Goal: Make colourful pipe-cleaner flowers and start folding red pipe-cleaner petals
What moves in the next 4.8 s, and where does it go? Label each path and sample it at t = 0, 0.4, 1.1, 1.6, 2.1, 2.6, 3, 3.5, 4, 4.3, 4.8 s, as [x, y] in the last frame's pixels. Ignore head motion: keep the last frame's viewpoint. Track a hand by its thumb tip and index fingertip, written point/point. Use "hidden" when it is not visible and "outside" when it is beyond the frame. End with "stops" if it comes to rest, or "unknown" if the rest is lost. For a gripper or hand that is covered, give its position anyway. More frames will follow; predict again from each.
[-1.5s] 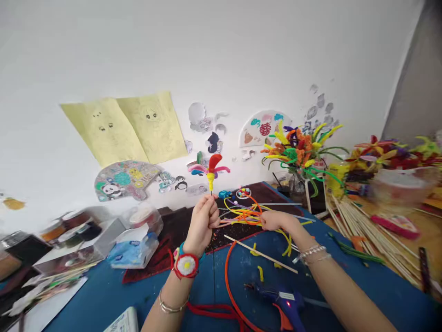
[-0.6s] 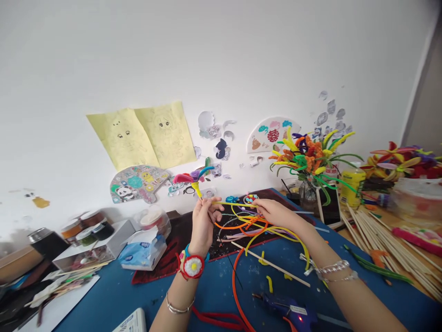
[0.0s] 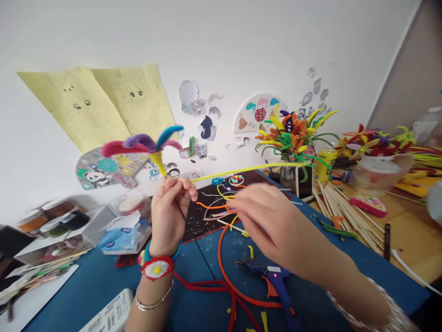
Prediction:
multicoloured pipe-cleaner flower on wire stem: [156, 157] [126, 163] [127, 167] [148, 170] [170, 163] [177, 167] [182, 169] [189, 165] [210, 169] [203, 162] [207, 167]
long yellow pipe cleaner: [256, 167] [224, 178] [230, 191] [291, 250] [226, 196] [228, 202] [252, 244] [241, 197] [232, 195] [244, 233] [252, 240]
left hand: [185, 183]/[175, 190] [172, 188]/[159, 194] [172, 194]/[156, 195] [194, 207]/[179, 213] [179, 188]/[190, 206] [210, 192]/[211, 200] [211, 203]/[210, 216] [204, 191]/[221, 185] [216, 202]/[212, 197] [209, 196]/[202, 198] [205, 189]/[207, 197]
right hand: [242, 216]/[227, 209] [300, 326]/[281, 317] [308, 329]/[285, 327] [228, 229]/[207, 198] [225, 206]/[208, 187] [218, 206]/[219, 214] [218, 205]/[221, 216] [222, 194]/[221, 203] [214, 193]/[215, 198] [214, 192]/[214, 196] [211, 191]/[212, 195]

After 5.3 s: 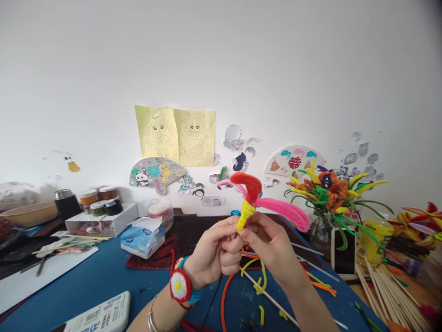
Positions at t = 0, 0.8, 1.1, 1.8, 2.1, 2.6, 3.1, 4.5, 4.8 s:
multicoloured pipe-cleaner flower on wire stem: [248, 208] [259, 205] [257, 204] [252, 200] [254, 201] [254, 201] [254, 200] [249, 203] [246, 199]
long yellow pipe cleaner: [264, 274] [252, 263] [251, 263] [285, 286] [252, 263] [275, 283] [286, 294] [294, 265] [250, 275]
left hand: [239, 227]/[238, 231] [246, 227]/[249, 220] [242, 227]/[250, 221] [242, 219]/[240, 223] [244, 218]/[242, 223] [242, 221]/[243, 217] [240, 220]/[244, 218] [236, 222]/[238, 218] [236, 216]/[238, 215]
right hand: [241, 230]/[241, 225] [249, 220]/[244, 216] [246, 220]/[242, 214] [248, 219]/[246, 218] [247, 220]/[246, 221] [247, 215]/[246, 219] [248, 217]/[244, 217] [242, 221]/[239, 222] [242, 213]/[241, 215]

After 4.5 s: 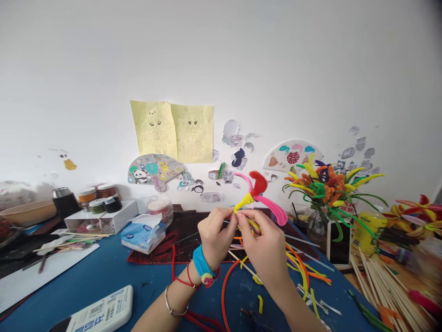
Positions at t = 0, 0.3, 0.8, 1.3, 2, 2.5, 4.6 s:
multicoloured pipe-cleaner flower on wire stem: [248, 198] [246, 194] [253, 191] [247, 188] [255, 187] [254, 189] [280, 185]
long yellow pipe cleaner: [291, 256] [249, 267] [299, 262] [298, 260] [260, 265] [259, 263] [262, 255]
left hand: [235, 217]/[238, 213] [236, 211]/[237, 210] [246, 215]/[247, 210] [240, 213]/[243, 206] [244, 219]/[248, 202] [243, 220]/[247, 206] unknown
right hand: [242, 216]/[238, 216] [241, 208]/[240, 210] [249, 210]/[252, 214] [245, 212]/[243, 210] [250, 205]/[247, 212] [249, 206]/[246, 206] [265, 202]/[264, 206]

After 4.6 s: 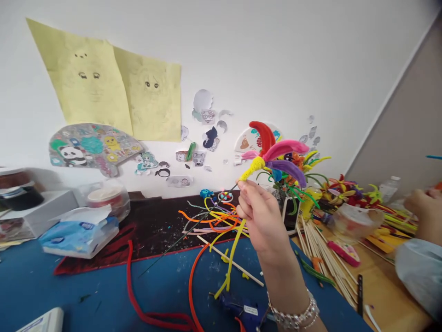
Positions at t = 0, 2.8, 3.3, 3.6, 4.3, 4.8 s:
multicoloured pipe-cleaner flower on wire stem: [258, 163] [256, 169] [238, 172] [224, 167] [228, 170] [214, 177]
long yellow pipe cleaner: [234, 247] [290, 268] [275, 278] [316, 269] [269, 285] [274, 294]
right hand: [239, 184]/[237, 189] [245, 191]/[241, 195] [228, 198]/[219, 197] [228, 205]/[212, 195] [219, 196]/[208, 194] [217, 201]/[206, 193]

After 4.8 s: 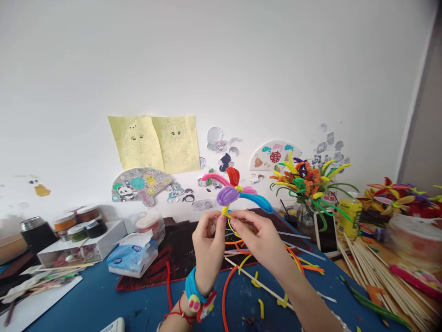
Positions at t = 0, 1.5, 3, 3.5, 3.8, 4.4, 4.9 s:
multicoloured pipe-cleaner flower on wire stem: [229, 201] [237, 201] [241, 218] [234, 212] [221, 203] [230, 199] [234, 203]
long yellow pipe cleaner: [286, 295] [294, 265] [309, 269] [308, 283] [297, 278] [278, 270] [293, 258]
left hand: [224, 216]/[224, 217] [227, 218]/[228, 216] [221, 230]/[228, 220] [218, 227]/[222, 222] [216, 222]/[218, 236] [225, 220]/[220, 237] [227, 222]/[223, 238]
right hand: [232, 220]/[224, 214] [233, 217]/[231, 219] [237, 233]/[230, 234] [234, 233]/[226, 237] unknown

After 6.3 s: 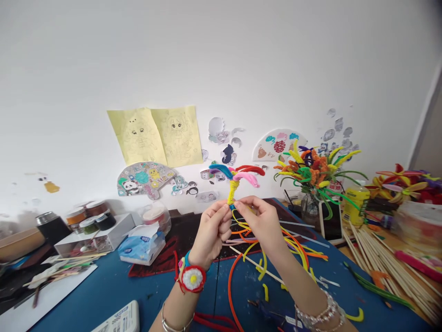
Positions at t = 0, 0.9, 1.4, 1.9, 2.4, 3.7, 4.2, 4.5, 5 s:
multicoloured pipe-cleaner flower on wire stem: [234, 184] [235, 185] [236, 188] [224, 185] [227, 186] [220, 194] [236, 192] [238, 192] [236, 195]
long yellow pipe cleaner: [264, 258] [273, 266] [293, 245] [292, 245] [272, 261] [290, 241] [295, 246] [297, 247] [308, 268]
left hand: [230, 205]/[231, 208] [231, 204]/[231, 202] [226, 210]/[228, 207] [220, 206]/[221, 206] [225, 203]/[220, 213] [220, 200]/[222, 202] [229, 208]/[231, 204] [232, 209]/[231, 206] [224, 212]/[228, 209]
right hand: [235, 203]/[236, 206] [238, 203]/[234, 207] [233, 208]/[229, 209] [231, 209]/[225, 209] [232, 206]/[228, 210] [231, 217]/[226, 220] [243, 201]/[238, 200] [246, 199]/[241, 198] [230, 214]/[222, 212]

